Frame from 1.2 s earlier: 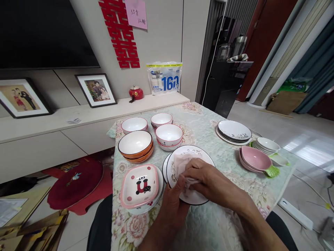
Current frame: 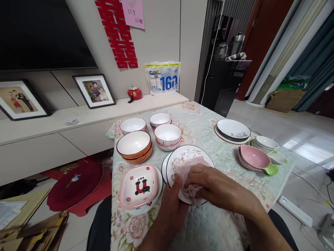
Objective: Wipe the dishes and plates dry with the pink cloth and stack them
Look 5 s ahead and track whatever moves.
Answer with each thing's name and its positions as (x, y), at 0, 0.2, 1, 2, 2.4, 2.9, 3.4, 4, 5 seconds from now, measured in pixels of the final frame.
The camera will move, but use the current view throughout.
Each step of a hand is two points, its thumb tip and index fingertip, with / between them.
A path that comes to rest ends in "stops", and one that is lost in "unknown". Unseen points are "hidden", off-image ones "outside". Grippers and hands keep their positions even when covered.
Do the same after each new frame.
white floral plate with black rim: (190, 175) (191, 175) (192, 175) (208, 171) (213, 179) (214, 189) (199, 174) (207, 185) (196, 179)
pink cloth: (190, 176) (201, 160) (207, 151) (219, 149) (222, 152) (221, 150) (227, 149) (188, 172) (200, 162)
left hand: (179, 171)/(187, 164) (182, 171)/(182, 161) (185, 173)/(180, 162) (176, 175)/(179, 156) (197, 189)/(211, 181) (203, 202)/(217, 190) (195, 186)/(194, 176) (204, 188)/(202, 189) (182, 173)/(186, 161)
right hand: (201, 188)/(192, 194) (207, 169)/(198, 168) (207, 148)/(203, 144) (213, 154)/(210, 143) (215, 158)/(211, 147) (221, 144)/(210, 149) (229, 142)/(224, 135) (181, 191)/(174, 190) (204, 163)/(193, 158)

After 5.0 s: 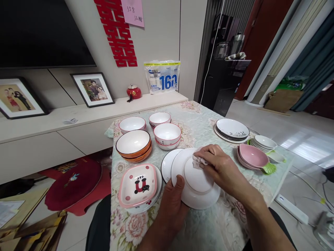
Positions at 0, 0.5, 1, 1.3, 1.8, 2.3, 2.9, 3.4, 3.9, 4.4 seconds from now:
white floral plate with black rim: (196, 178) (201, 183) (206, 192) (194, 175) (200, 177) (203, 193) (190, 175) (189, 175) (195, 181) (181, 170)
pink cloth: (199, 161) (205, 154) (194, 159) (206, 152) (210, 147) (190, 167) (201, 153) (193, 156) (189, 159) (201, 169)
left hand: (182, 172)/(186, 159) (191, 179)/(195, 167) (200, 188)/(201, 175) (185, 175)/(182, 161) (186, 176)/(184, 160) (202, 188)/(199, 178) (185, 174)/(177, 160) (177, 169)/(179, 159) (187, 176)/(189, 164) (169, 167)/(168, 157)
right hand: (203, 162)/(192, 157) (207, 154)/(200, 148) (195, 163)/(187, 159) (205, 148)/(199, 144) (207, 145)/(203, 142) (190, 167)/(182, 163) (201, 151)/(197, 145) (198, 157)/(190, 150) (196, 161)/(185, 155) (203, 172)/(200, 167)

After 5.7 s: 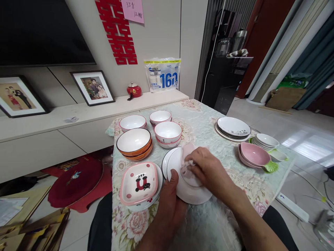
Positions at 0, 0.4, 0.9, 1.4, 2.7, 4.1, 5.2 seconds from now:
white floral plate with black rim: (190, 175) (192, 176) (190, 174) (198, 180) (189, 173) (200, 182) (197, 177)
pink cloth: (188, 161) (188, 171) (203, 163) (203, 155) (205, 166) (200, 160) (199, 153)
left hand: (176, 166)/(184, 161) (179, 167)/(185, 160) (178, 168)/(181, 158) (188, 176)/(185, 161) (176, 167)/(181, 158) (189, 176)/(188, 160) (186, 173)/(184, 158)
right hand: (193, 165)/(186, 163) (194, 175)/(187, 177) (206, 162)/(203, 159) (204, 151)/(200, 148) (207, 164)/(205, 162) (201, 157)/(195, 152) (201, 151)/(193, 142)

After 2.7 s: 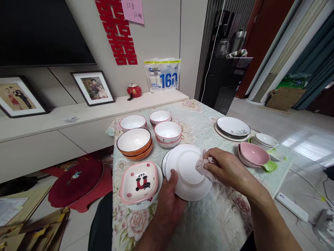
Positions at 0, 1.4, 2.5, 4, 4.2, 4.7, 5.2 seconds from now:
white floral plate with black rim: (189, 172) (199, 181) (197, 176) (194, 174) (193, 175) (190, 170) (199, 167)
pink cloth: (205, 166) (199, 159) (199, 152) (201, 159) (187, 161) (210, 153) (217, 162)
left hand: (176, 167)/(181, 157) (189, 175)/(187, 160) (186, 172)/(184, 158) (181, 168)/(184, 157) (182, 168)/(185, 159) (182, 169)/(176, 157) (201, 186)/(211, 168)
right hand: (207, 163)/(205, 162) (200, 156)/(194, 152) (201, 150)/(193, 142) (203, 164)/(196, 161) (193, 171)/(185, 168) (210, 149)/(204, 144) (216, 140)/(205, 142)

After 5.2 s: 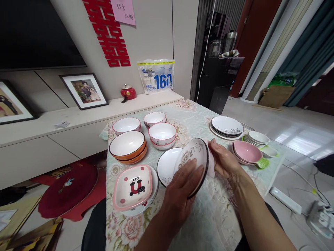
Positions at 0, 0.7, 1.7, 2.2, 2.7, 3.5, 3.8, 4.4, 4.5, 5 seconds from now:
white floral plate with black rim: (192, 168) (199, 168) (190, 173) (192, 177) (195, 181) (198, 181) (197, 181) (196, 181) (195, 181) (191, 175)
pink cloth: (210, 162) (214, 145) (189, 154) (176, 159) (180, 153) (174, 167) (194, 151) (172, 167) (174, 167) (172, 177)
left hand: (194, 187)/(203, 168) (184, 180)/(177, 156) (187, 188)/(181, 166) (189, 194)/(187, 176) (192, 198)/(190, 178) (192, 203)/(188, 183) (192, 200)/(188, 171) (191, 199)/(187, 178) (193, 201)/(190, 178) (164, 167)/(182, 165)
right hand: (208, 141)/(198, 143) (206, 151)/(202, 142) unknown

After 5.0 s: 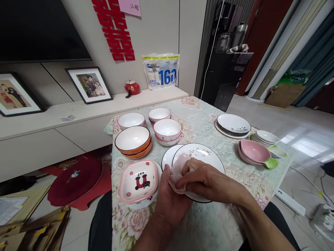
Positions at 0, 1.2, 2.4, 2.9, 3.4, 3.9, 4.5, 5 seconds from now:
white floral plate with black rim: (198, 172) (196, 172) (203, 181) (198, 174) (203, 179) (196, 174) stops
pink cloth: (179, 173) (195, 147) (195, 147) (210, 151) (199, 147) (191, 148) (198, 160) (189, 174)
left hand: (170, 163)/(189, 161) (172, 164)/(186, 157) (189, 170)/(189, 160) (182, 167)/(183, 159) (187, 169)/(191, 163) (176, 164)/(187, 158) (177, 164)/(190, 160) (174, 163)/(193, 161)
right hand: (187, 186)/(176, 192) (200, 156)/(195, 155) (202, 154)/(193, 151) (209, 150)/(213, 159) (204, 151)/(197, 144) (195, 155)/(189, 156) (202, 163)/(200, 168) (195, 175)/(195, 183)

